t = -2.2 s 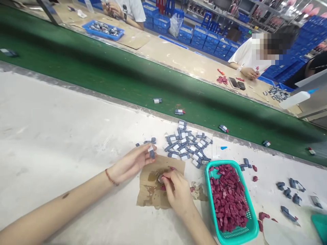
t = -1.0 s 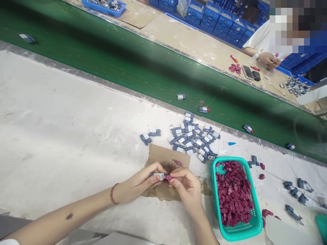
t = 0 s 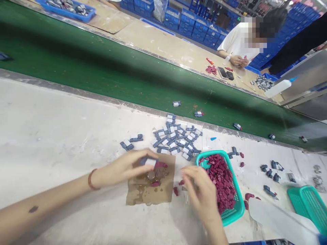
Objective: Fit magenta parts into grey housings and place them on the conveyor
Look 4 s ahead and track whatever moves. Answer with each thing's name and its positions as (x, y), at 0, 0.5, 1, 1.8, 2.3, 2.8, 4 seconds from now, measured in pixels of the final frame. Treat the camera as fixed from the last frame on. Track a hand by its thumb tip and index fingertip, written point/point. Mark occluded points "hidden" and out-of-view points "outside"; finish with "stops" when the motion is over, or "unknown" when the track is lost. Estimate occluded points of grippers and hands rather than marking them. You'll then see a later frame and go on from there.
grey housing with white label: (150, 163) (166, 131) (177, 109) stops
grey housing with white label: (177, 103) (177, 103) (193, 108) (124, 160) (134, 174) (132, 181) (200, 117)
small magenta plastic part: (160, 165) hidden hidden (216, 120) stops
small magenta plastic part: hidden hidden (190, 174) (151, 173) (153, 176) (146, 180) hidden
left hand: (154, 163)/(156, 160) (176, 109)/(177, 104) (188, 109)/(189, 111) (141, 159)/(142, 157) (143, 176)/(153, 167) (140, 178)/(143, 189) (158, 107)/(159, 101)
right hand: (185, 176)/(177, 173) (206, 164)/(201, 165) (190, 175)/(188, 174) (157, 178)/(148, 182) (158, 176)/(154, 178) (152, 180)/(146, 181) (207, 170)/(203, 171)

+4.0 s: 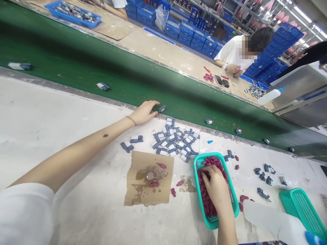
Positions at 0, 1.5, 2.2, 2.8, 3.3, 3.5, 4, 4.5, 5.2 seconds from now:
grey housing with white label: (127, 146) (136, 163) (142, 170) (141, 171) (143, 177) (145, 145) (164, 103) (216, 121) (216, 121)
grey housing with white label: (103, 86) (103, 86) (103, 86) (103, 86) (103, 86) (103, 86) (103, 86) (175, 110) (138, 157)
small magenta plastic part: hidden (148, 173) (156, 170) (149, 171) (150, 178) (153, 146) (168, 103) (219, 121) (219, 121)
left hand: (159, 109)/(159, 105) (139, 164)/(140, 158) (144, 173)/(144, 168) (145, 176)/(144, 170) (145, 179)/(147, 176) (145, 149)/(146, 146) (166, 107)/(168, 103) (172, 111)/(175, 112) (142, 160)/(144, 153)
right hand: (204, 171)/(200, 172) (153, 177)/(144, 179) (157, 171)/(157, 169) (151, 173)/(150, 171) (157, 179)/(152, 179) (196, 171)/(193, 170) (206, 171)/(203, 170) (196, 169)/(192, 171) (151, 174)/(147, 181)

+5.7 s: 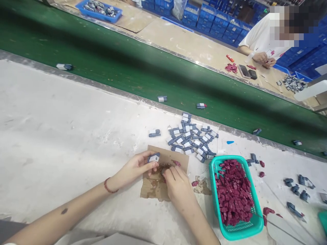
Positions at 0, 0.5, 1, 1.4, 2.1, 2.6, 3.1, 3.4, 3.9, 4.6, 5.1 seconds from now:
grey housing with white label: (154, 159) (158, 176) (157, 178) (161, 180) (218, 152) (259, 131) stops
grey housing with white label: (162, 99) (162, 99) (162, 99) (162, 99) (162, 99) (207, 113) (158, 147) (153, 154) (153, 158) (157, 173) (157, 176)
small magenta plastic part: hidden (168, 175) (162, 176) (169, 180) (188, 107) (219, 117) (264, 132) stops
small magenta plastic part: hidden hidden hidden hidden hidden (235, 190) (165, 174) (161, 170) (161, 170) (165, 170) (163, 174)
left hand: (160, 163)/(160, 160) (159, 178)/(153, 187) (160, 180)/(157, 189) (161, 181)/(164, 184) (188, 108)/(188, 101) (201, 113)/(204, 113) (161, 151)/(162, 145) (157, 158)/(155, 154) (156, 164)/(160, 154) (161, 177)/(159, 182) (161, 181)/(156, 186)
right hand: (166, 173)/(162, 179) (173, 171)/(168, 173) (166, 174)/(160, 178) (177, 181)/(170, 176) (226, 174)/(222, 174) (221, 177)/(218, 181) (169, 172)/(165, 180) (166, 171)/(164, 181) (166, 171)/(163, 181) (171, 168)/(170, 173) (166, 171)/(167, 179)

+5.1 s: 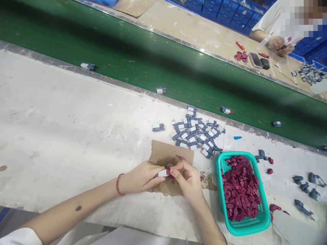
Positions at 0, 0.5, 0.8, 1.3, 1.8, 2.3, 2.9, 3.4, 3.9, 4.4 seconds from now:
grey housing with white label: (162, 174) (166, 178) (174, 132) (230, 126) (270, 122) stops
grey housing with white label: (161, 91) (161, 91) (161, 91) (161, 91) (181, 108) (159, 143) (156, 151) (161, 158) (165, 169) (163, 169)
small magenta plastic part: (169, 172) (177, 181) (181, 133) (194, 112) (205, 95) stops
small magenta plastic part: hidden hidden hidden hidden (250, 187) (172, 172) (171, 168) (174, 170) (175, 169) (171, 170)
left hand: (166, 177)/(161, 181) (166, 180)/(163, 186) (163, 130)/(163, 124) (187, 102)/(186, 96) (180, 104)/(184, 108) (162, 143)/(161, 138) (161, 153)/(161, 149) (163, 161)/(165, 156) (163, 170)/(166, 171) (162, 170)/(167, 170)
right hand: (171, 168)/(173, 175) (174, 176)/(171, 181) (227, 169)/(222, 166) (223, 167)/(219, 166) (228, 174)/(223, 171) (173, 169)/(169, 177) (172, 169)/(168, 175) (173, 166)/(172, 173) (177, 164)/(176, 168) (169, 167)/(171, 171)

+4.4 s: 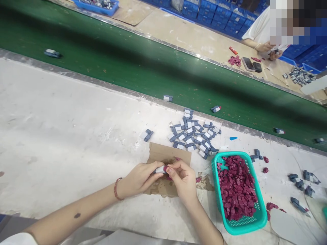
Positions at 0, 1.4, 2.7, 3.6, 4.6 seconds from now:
grey housing with white label: (160, 169) (243, 117) stops
grey housing with white label: (168, 99) (195, 107) (158, 162) (160, 167) (162, 171)
small magenta plastic part: (166, 169) (246, 117) stops
small magenta plastic part: hidden (240, 175) (165, 168) (173, 167) (168, 172)
left hand: (160, 171)/(164, 171) (196, 110)/(195, 110) (159, 164)/(160, 156) (164, 173)/(160, 168) (165, 173)/(165, 172)
right hand: (166, 167)/(168, 171) (230, 174)/(227, 168) (169, 171)/(162, 173) (174, 168)/(175, 165) (170, 172)/(166, 174)

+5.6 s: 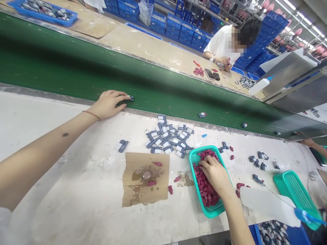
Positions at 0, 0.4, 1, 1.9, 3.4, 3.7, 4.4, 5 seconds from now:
grey housing with white label: (130, 99) (135, 99) (114, 152) (115, 166) (117, 170) (123, 172) (131, 102) (137, 99)
grey housing with white label: outside outside outside outside outside outside outside (87, 94)
small magenta plastic part: hidden (193, 164) (135, 172) (140, 168) (127, 169) (131, 174) (135, 103) (144, 102)
left hand: (127, 103)/(130, 98) (137, 103)/(138, 99) (123, 154)/(128, 150) (128, 172)/(130, 165) (130, 176)/(127, 172) (133, 176)/(132, 172) (139, 102)/(140, 99) (102, 92)/(107, 94)
right hand: (202, 164)/(200, 166) (196, 166)/(193, 164) (146, 174)/(139, 175) (147, 169)/(146, 171) (136, 172)/(131, 175) (160, 168)/(155, 170) (199, 158)/(196, 155) (159, 170)/(159, 171)

